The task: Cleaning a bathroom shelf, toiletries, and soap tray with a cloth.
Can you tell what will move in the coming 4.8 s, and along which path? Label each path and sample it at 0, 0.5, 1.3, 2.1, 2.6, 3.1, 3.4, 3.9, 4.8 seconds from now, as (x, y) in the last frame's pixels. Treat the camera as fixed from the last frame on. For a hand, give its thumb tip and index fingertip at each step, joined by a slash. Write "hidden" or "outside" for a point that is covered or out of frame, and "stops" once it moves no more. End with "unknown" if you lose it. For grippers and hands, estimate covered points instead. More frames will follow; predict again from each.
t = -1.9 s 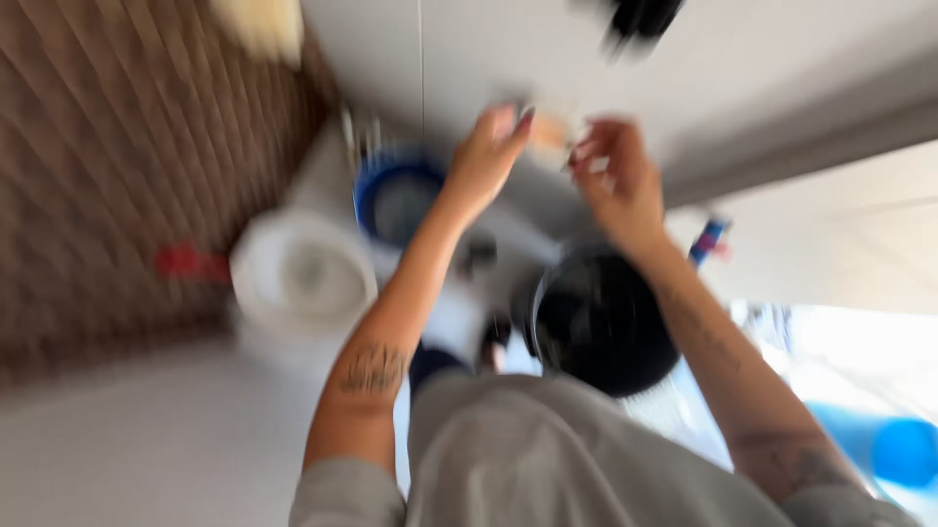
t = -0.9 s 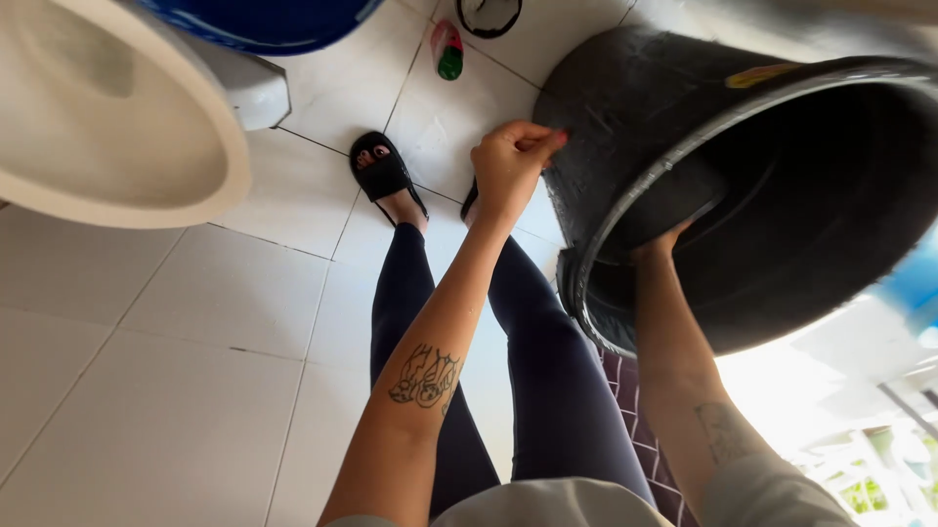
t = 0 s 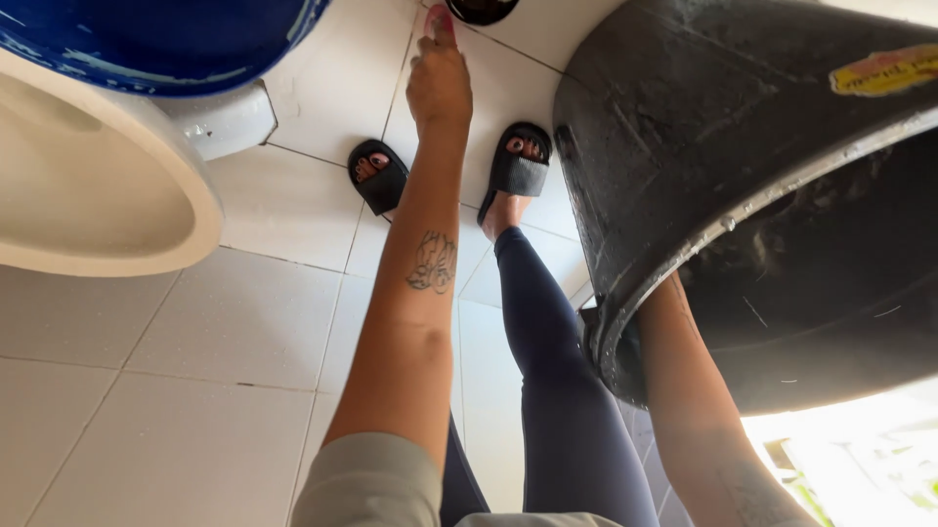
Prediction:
pink Palmolive bottle with green cap: (437, 22) (437, 22) (437, 22) (437, 22) (437, 22) (422, 56) (462, 110) (550, 195) hidden
black plastic water dipper: (814, 239) (902, 336) (768, 191) (620, 128) (605, 185) (879, 404) (928, 416) outside outside
left hand: (457, 64)/(432, 23) (554, 116)/(531, 151) (511, 153)/(521, 150) (544, 179)/(553, 157) (464, 172)/(480, 141) (457, 86)/(429, 48) (462, 122)/(449, 103) (540, 327)/(540, 279) unknown
right hand: (706, 194)/(677, 174) (789, 380)/(776, 335) (626, 206)/(587, 157) (555, 154)/(504, 99) (655, 158)/(604, 102) outside/(936, 248) (847, 374)/(841, 286) (811, 380)/(775, 304) unknown

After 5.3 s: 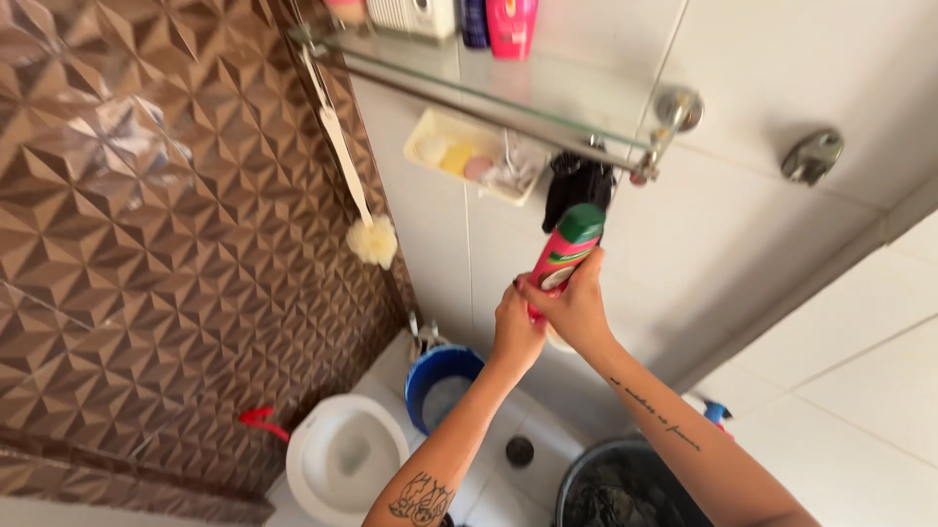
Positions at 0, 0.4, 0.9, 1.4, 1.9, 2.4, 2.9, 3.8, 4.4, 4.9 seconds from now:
pink Palmolive bottle with green cap: (563, 261) (525, 207) outside outside outside outside outside outside hidden hidden
left hand: (550, 304)/(541, 275) (521, 280)/(511, 243) (506, 95)/(500, 60) (525, 64)/(502, 17) (521, 49)/(497, 16) (523, 55)/(494, 23) (507, 54)/(494, 26) (527, 164)/(523, 153) (506, 303)/(493, 294) (482, 408)/(475, 405)
right hand: (521, 281)/(570, 254) (491, 238)/(547, 180) (489, 42)/outside (526, 18)/outside (524, 12)/outside (534, 44)/(591, 5) (532, 38)/outside (532, 170)/(552, 142) (518, 298)/(522, 273) (513, 407)/(512, 395)

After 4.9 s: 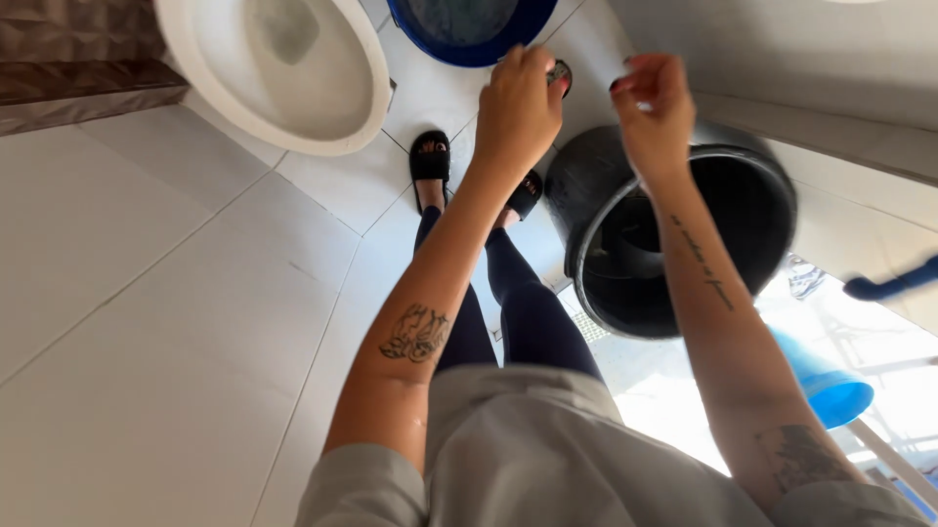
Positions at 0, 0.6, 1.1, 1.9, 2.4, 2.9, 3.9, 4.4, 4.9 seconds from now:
Vitakeratin jar with black lid: (560, 78) (554, 99) (548, 118) (530, 202) (534, 185) (560, 191) (580, 181) (573, 175) (570, 190)
black plastic water dipper: (642, 246) (642, 246) (642, 246) (642, 246) (642, 246) (603, 238) (735, 197) (728, 167) (726, 200)
left hand: (561, 82)/(549, 68) (508, 130)/(506, 123) (507, 101)/(506, 97) (523, 160)/(543, 163) (542, 149)/(560, 156) (562, 146)/(581, 154) (574, 134)/(593, 143) (563, 136)/(580, 145) (570, 142)/(583, 153)
right hand: (620, 92)/(631, 65) (527, 125)/(554, 106) (543, 140)/(568, 105) (575, 177)/(566, 188) (608, 224)/(595, 214) (591, 226)/(591, 233) (698, 224)/(701, 203) (662, 161)/(659, 139) (659, 169)/(650, 134)

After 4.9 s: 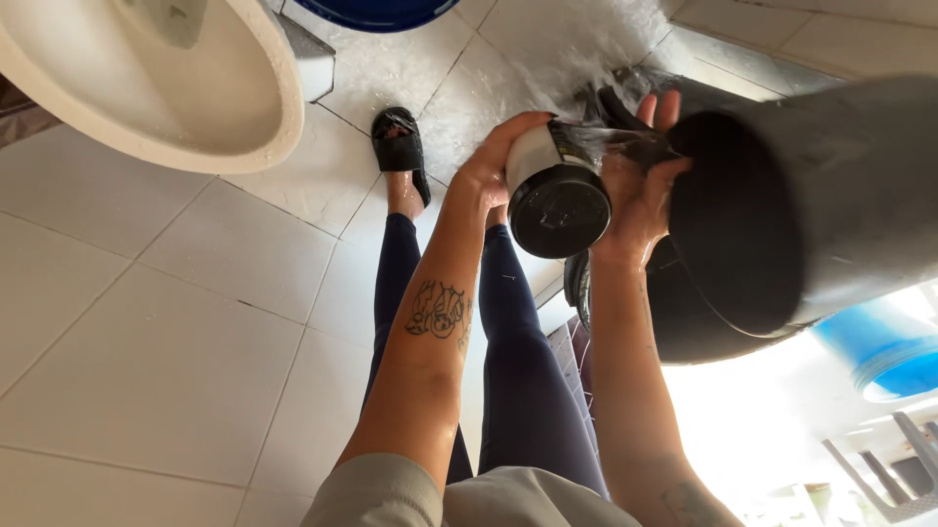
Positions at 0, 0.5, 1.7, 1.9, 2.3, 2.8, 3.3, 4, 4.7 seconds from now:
black plastic water dipper: (806, 212) (712, 174) stops
right hand: (686, 165)/(672, 99) (694, 179)/(696, 143) unknown

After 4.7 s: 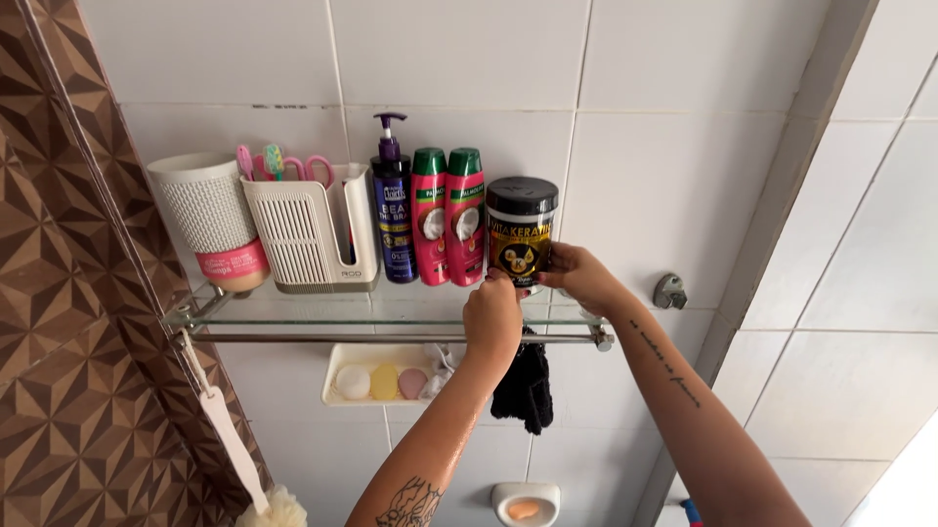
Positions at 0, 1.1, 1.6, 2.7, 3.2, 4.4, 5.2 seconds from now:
white cloth: (441, 373) (444, 382) (484, 454) outside outside outside outside
left hand: (520, 289)/(494, 281) (437, 419)/(431, 398) (486, 465)/(478, 435) outside outside outside outside
right hand: (538, 279)/(530, 249) (458, 387)/(460, 381) (496, 433)/(500, 448) outside outside outside outside

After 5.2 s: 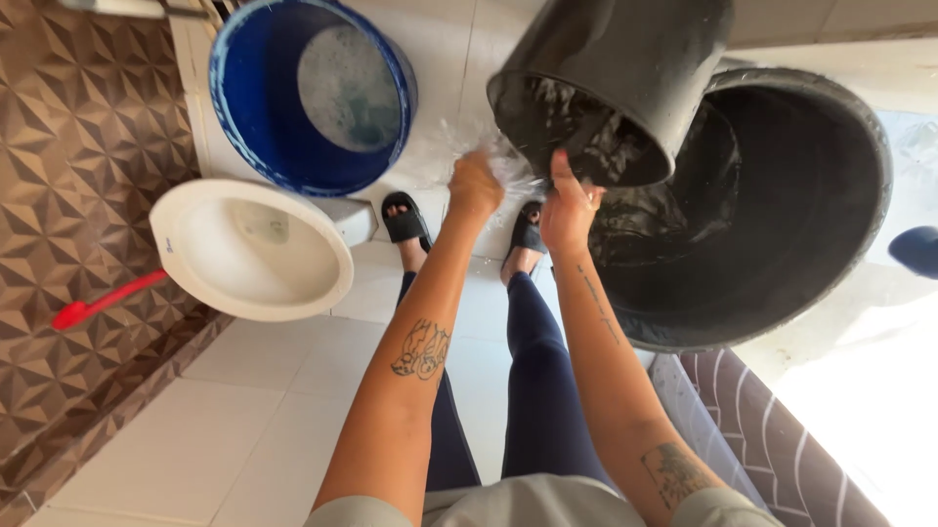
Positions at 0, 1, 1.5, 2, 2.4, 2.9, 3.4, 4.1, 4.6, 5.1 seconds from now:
black plastic water dipper: (608, 88) (665, 246) (665, 246) (665, 246) (665, 246) (665, 246) hidden hidden hidden hidden
white cloth: (487, 158) (551, 224) (471, 211) (381, 259) (217, 345) hidden hidden hidden hidden hidden
left hand: (498, 167)/(496, 153) (547, 206)/(540, 218) (452, 204)/(435, 161) (388, 229)/(409, 258) (259, 370)/(294, 351) unknown
right hand: (564, 161)/(569, 156) (604, 209)/(573, 179) (483, 201)/(469, 195) (466, 114)/(444, 144) (343, 141)/(324, 186) unknown

